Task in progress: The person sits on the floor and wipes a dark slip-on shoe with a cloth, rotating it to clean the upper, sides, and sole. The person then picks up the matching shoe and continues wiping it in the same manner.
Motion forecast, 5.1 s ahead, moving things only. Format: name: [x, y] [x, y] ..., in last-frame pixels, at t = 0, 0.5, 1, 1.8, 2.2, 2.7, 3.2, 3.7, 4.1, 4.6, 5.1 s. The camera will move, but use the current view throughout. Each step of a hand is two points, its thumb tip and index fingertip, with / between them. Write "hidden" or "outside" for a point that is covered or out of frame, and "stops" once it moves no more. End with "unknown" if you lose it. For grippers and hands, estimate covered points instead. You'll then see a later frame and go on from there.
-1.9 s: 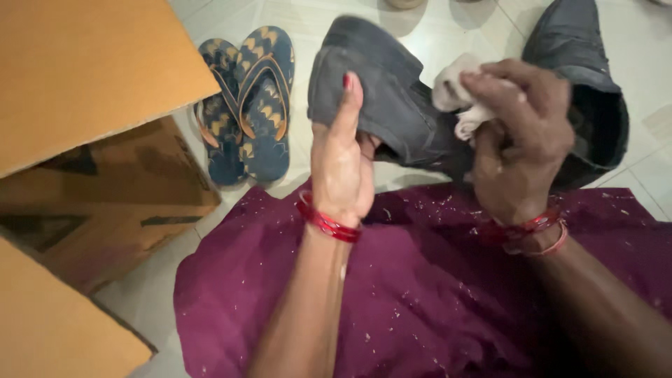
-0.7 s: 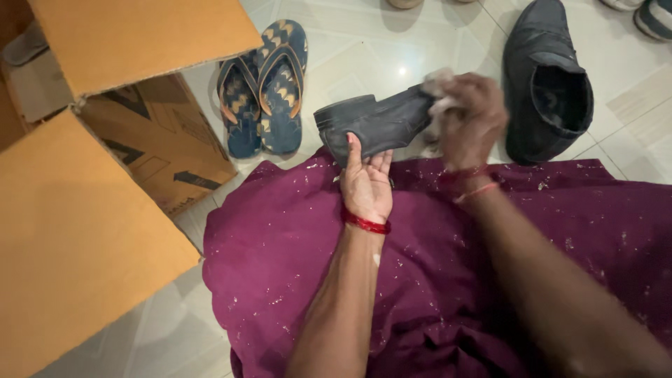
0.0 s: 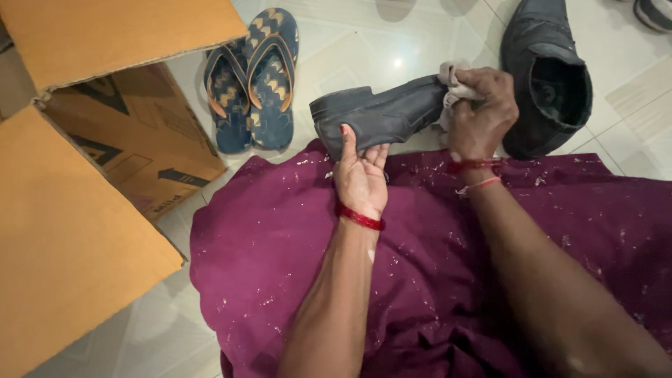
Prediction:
dark slip-on shoe: [394, 113] [388, 110] [378, 119] [438, 91] [433, 97] [438, 119] [425, 116] [431, 135] [427, 126] [421, 117] [418, 117]
off-white wiping cloth: [452, 89] [422, 102] [393, 108] [454, 147] [565, 87] [467, 102] [443, 109] [439, 112] [472, 77] [464, 62] [462, 58]
left hand: [342, 132]/[355, 122] [338, 130]/[351, 122] [344, 131]/[357, 124] [408, 103]/[429, 103] [431, 117]/[440, 113] [441, 124]/[442, 153] [401, 119]/[399, 151] [401, 119]/[408, 128] [388, 119]/[389, 130] [371, 113]/[375, 120] [365, 109]/[369, 113]
right hand: [461, 95]/[456, 73] [428, 107]/[426, 85] [411, 127]/[402, 108] [472, 127]/[478, 113] [578, 93]/[575, 82] [471, 109]/[457, 94] [455, 116]/[437, 105] [455, 123]/[438, 112] [484, 72]/[461, 67] [486, 59]/[463, 49] [484, 61]/[460, 50]

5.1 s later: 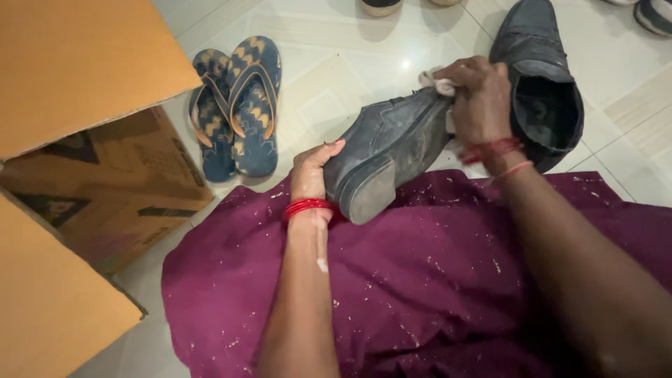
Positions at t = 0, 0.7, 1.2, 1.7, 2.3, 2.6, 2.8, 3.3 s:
dark slip-on shoe: [391, 147] [345, 96] [376, 99] [382, 103] [381, 105] [384, 108] [388, 113] [392, 112]
off-white wiping cloth: [438, 84] [460, 103] [478, 117] [425, 51] [365, 69] [353, 67] [352, 80] hidden
left hand: [336, 141]/[342, 144] [329, 79]/[336, 90] [433, 161]/[419, 153] [363, 128]/[351, 91] [353, 113]/[352, 104] [358, 111]/[356, 108] [365, 112]/[366, 114] [371, 106]/[375, 108]
right hand: [461, 86]/[435, 76] [399, 235]/[387, 218] [478, 106]/[477, 103] [437, 14]/[434, 8] [376, 66]/[365, 66] [367, 66]/[356, 65] [368, 88]/[351, 85] [377, 80]/[376, 77]

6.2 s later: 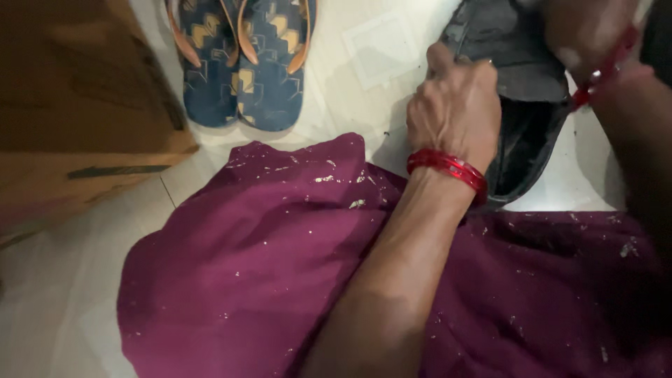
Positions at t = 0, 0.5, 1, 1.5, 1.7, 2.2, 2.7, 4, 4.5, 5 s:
dark slip-on shoe: [517, 79] [520, 73] [510, 109] [508, 83] [505, 106] [512, 81] [509, 76] [504, 80] [508, 79] [504, 70]
off-white wiping cloth: hidden [637, 91] [471, 56] [537, 52] [476, 46] [608, 2] hidden hidden [587, 124] [566, 104]
left hand: [473, 81]/[470, 78] [475, 83]/[469, 81] [469, 77]/[463, 79] [466, 81]/[461, 82] [462, 79]/[457, 78] [453, 79]/[442, 80] [464, 78]/[451, 89] [457, 75]/[436, 83] [453, 81]/[434, 72] [483, 78]/[501, 28]

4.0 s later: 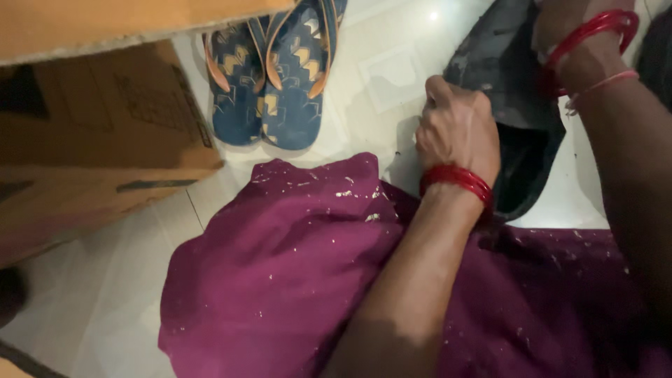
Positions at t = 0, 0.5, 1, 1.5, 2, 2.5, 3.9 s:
dark slip-on shoe: [512, 103] [517, 102] [513, 94] [497, 85] [506, 90] [506, 108] [490, 135]
off-white wiping cloth: hidden [592, 144] [572, 127] [539, 148] [651, 181] outside [511, 90]
left hand: [468, 97]/[447, 104] [464, 103]/[446, 94] [493, 100]/[510, 55] [492, 86]/[482, 55] [554, 134]/[518, 106] [530, 176]/[531, 146] [483, 114]/[472, 127]
right hand: [556, 37]/[568, 8] [568, 90]/[568, 92] [573, 112]/[578, 95] [541, 158]/[541, 149] [650, 174]/[638, 157] outside [540, 88]/[522, 81]

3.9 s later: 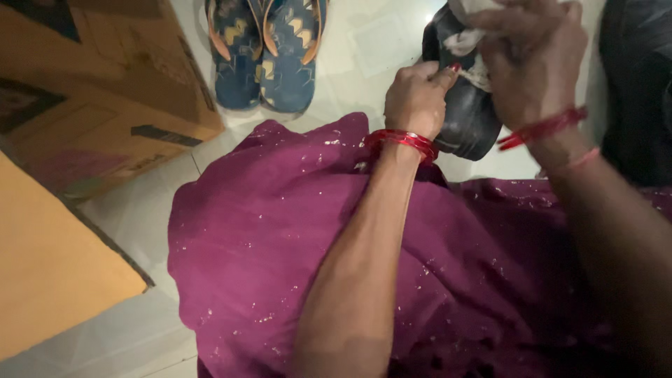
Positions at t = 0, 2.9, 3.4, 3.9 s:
dark slip-on shoe: [462, 89] [473, 96] [474, 94] [480, 82]
off-white wiping cloth: [470, 37] [462, 65] [461, 54] hidden
left hand: [455, 70]/[447, 84] [452, 64]/[450, 60] [451, 67]/[446, 72] [454, 53]/[453, 69]
right hand: [493, 34]/[479, 28] [489, 81]/[477, 68] [491, 64]/[477, 54] unknown

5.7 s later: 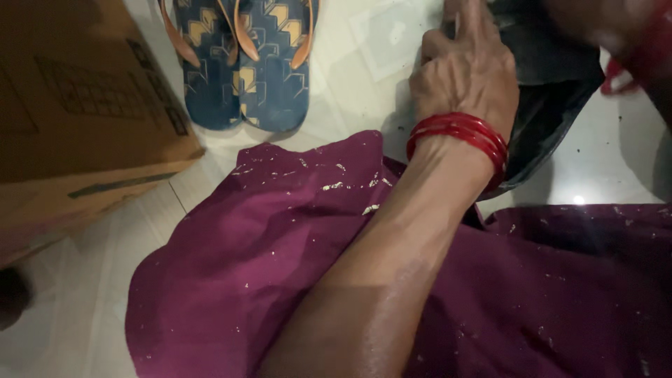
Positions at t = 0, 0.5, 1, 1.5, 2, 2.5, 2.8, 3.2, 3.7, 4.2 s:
dark slip-on shoe: [536, 68] [540, 66] [541, 67] [541, 68] [550, 69] [539, 43] [534, 54] [529, 56] [529, 53] [532, 50]
left hand: [500, 47]/[461, 19] [501, 58]/[477, 25] [501, 65]/[482, 42] [505, 65]/[482, 45] [502, 71]/[493, 45] [508, 58]/[485, 43] [496, 84]/[477, 66] [499, 68]/[470, 56] [494, 61]/[467, 45] [491, 64]/[464, 43]

